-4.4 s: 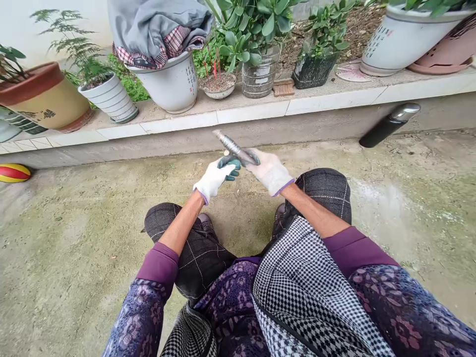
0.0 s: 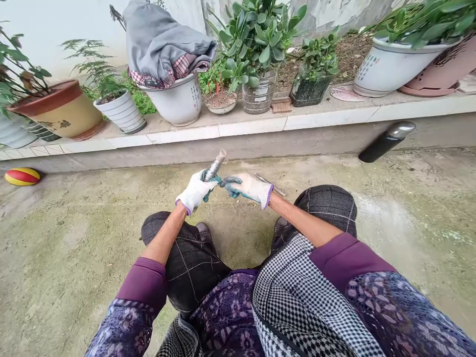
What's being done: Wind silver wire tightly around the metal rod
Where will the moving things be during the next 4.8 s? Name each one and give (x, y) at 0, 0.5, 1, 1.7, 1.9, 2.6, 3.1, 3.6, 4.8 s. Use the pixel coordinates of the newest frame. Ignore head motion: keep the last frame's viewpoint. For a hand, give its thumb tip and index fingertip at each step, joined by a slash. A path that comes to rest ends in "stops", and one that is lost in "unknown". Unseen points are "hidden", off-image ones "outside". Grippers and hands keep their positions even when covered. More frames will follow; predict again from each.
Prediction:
rod with thick silver wire winding: (212, 172) (213, 181) (214, 190) (215, 186) (210, 178) (223, 194) (213, 180) (215, 181) (210, 176)
rod with thin silver wire band: (278, 191) hidden hidden hidden hidden (262, 224) (244, 215) stops
right hand: (225, 188)/(221, 188) (236, 182)/(233, 184) (239, 180)/(236, 182) (232, 174)/(230, 176) (228, 179)/(227, 182) (234, 178)/(234, 179) (225, 189)/(226, 193) (232, 172)/(230, 175) (222, 185)/(222, 188)

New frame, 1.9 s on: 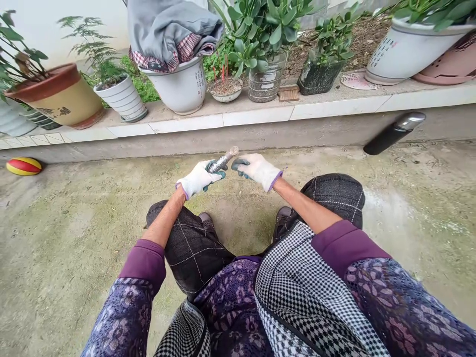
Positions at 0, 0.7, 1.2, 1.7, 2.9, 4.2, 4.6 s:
rod with thick silver wire winding: (216, 167) (228, 183) (218, 169) (220, 170) (215, 165) (215, 171) (223, 182)
rod with thin silver wire band: hidden (267, 212) (250, 204) (251, 204) (248, 205) (241, 203) (251, 199)
left hand: (224, 176)/(222, 171) (227, 189)/(227, 183) (222, 174)/(220, 170) (227, 178)/(227, 172) (219, 171)/(219, 166) (213, 173)/(215, 171) (219, 183)/(221, 183)
right hand: (234, 168)/(233, 171) (239, 167)/(239, 169) (231, 178)/(231, 182) (238, 161)/(236, 164) (228, 174)/(228, 177) (230, 176)/(228, 178) (235, 169)/(234, 170)

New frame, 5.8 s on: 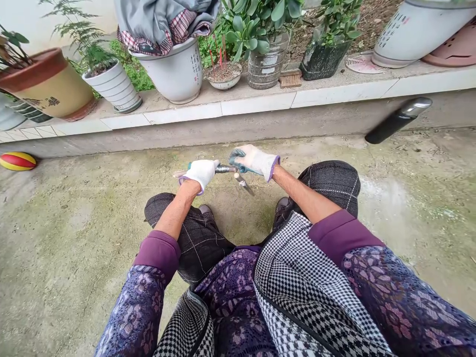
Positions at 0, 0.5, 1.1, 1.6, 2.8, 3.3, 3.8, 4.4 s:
rod with thick silver wire winding: (219, 170) (220, 161) (214, 153) (214, 148) (223, 149) (224, 148) (227, 152) (228, 148)
rod with thin silver wire band: (243, 183) (243, 177) (231, 179) (220, 176) (221, 192) (232, 182) (221, 198) (231, 183)
left hand: (211, 170)/(214, 170) (225, 170)/(226, 165) (224, 154)/(221, 151) (218, 138)/(214, 140) (222, 145)/(217, 150) (221, 144)/(211, 152) (221, 146)/(215, 151) (221, 149)/(216, 153)
right hand: (233, 162)/(231, 164) (230, 158)/(230, 159) (230, 162)/(226, 163) (220, 170)/(221, 148) (236, 159)/(234, 149) (233, 158)/(232, 156) stops

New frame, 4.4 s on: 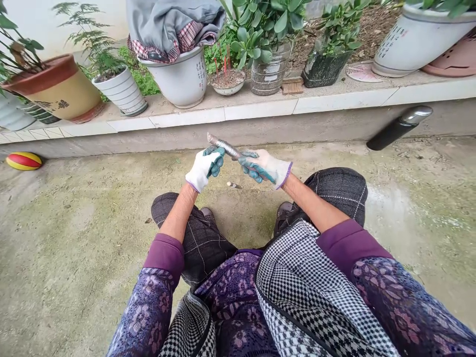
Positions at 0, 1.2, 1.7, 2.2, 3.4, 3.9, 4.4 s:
rod with thick silver wire winding: (232, 152) (238, 145) (234, 158) (245, 178) hidden hidden (251, 155)
rod with thin silver wire band: (234, 185) (234, 191) (218, 197) (226, 196) (229, 202) (231, 199) (232, 196)
left hand: (225, 152)/(220, 156) (223, 153)/(224, 152) (222, 161)/(223, 162) (234, 171)/(232, 168) (232, 187)/(234, 186) unknown
right hand: (236, 161)/(237, 162) (242, 151)/(243, 148) (240, 161)/(238, 167) (249, 178)/(255, 179) unknown

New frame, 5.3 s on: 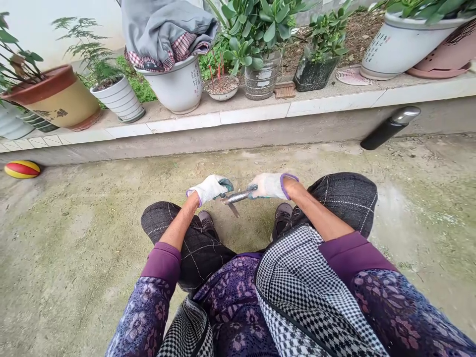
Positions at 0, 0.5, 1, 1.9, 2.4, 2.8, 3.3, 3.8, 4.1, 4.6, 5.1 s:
rod with thick silver wire winding: hidden hidden (241, 169) (234, 181) (243, 190) (241, 170) (235, 164) (250, 140) (241, 153) (242, 165) (242, 175)
rod with thin silver wire band: (234, 209) (229, 202) (226, 195) (234, 199) (217, 203) (222, 198) (228, 193) (228, 191) (228, 209) (235, 207) (233, 207)

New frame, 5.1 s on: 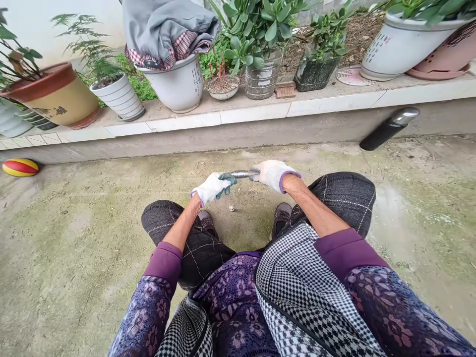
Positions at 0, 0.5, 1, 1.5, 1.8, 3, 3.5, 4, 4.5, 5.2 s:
rod with thick silver wire winding: (242, 175) (238, 163) (234, 165) (244, 187) (240, 173) hidden (246, 183) (241, 166) (242, 155) (246, 179)
rod with thin silver wire band: (233, 206) (232, 206) (230, 204) (224, 204) (224, 206) (224, 200) (224, 203) (229, 200) (219, 203) (222, 204)
right hand: (251, 179)/(253, 178) (243, 170)/(244, 167) (238, 172)/(238, 174) (252, 182)/(254, 182) (246, 178)/(248, 178) unknown

